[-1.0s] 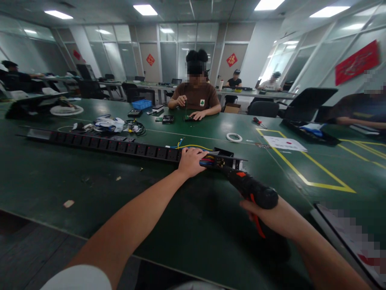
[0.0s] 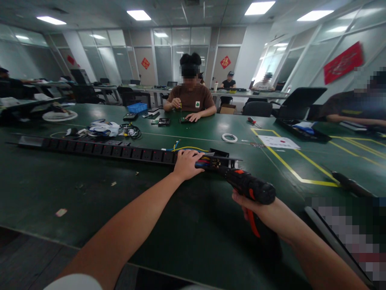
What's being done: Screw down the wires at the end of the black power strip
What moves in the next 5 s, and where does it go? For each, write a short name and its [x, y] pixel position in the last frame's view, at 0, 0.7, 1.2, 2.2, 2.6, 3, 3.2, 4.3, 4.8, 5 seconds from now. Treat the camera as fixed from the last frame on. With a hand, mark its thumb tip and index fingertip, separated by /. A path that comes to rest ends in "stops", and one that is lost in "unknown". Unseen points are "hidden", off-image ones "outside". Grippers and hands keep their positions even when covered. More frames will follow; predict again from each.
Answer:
right hand: [230, 195]/[234, 198] [232, 196]/[236, 198] [232, 198]/[235, 198] [239, 204]/[239, 201] [239, 203]/[238, 200] [239, 202]/[237, 194] [240, 200]/[237, 195] [239, 201]/[236, 195] stops

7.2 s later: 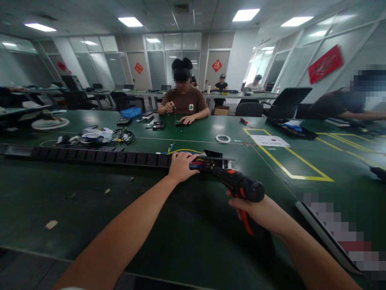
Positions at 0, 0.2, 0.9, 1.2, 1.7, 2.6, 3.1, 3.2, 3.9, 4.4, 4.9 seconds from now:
right hand: [229, 203]/[227, 196] [228, 201]/[228, 198] [232, 204]/[232, 201] [229, 204]/[227, 198] [230, 199]/[227, 193] [228, 200]/[226, 193] [230, 198]/[229, 193] [231, 197]/[229, 193] [228, 197]/[229, 196] [228, 194]/[231, 194] [231, 198]/[232, 197]

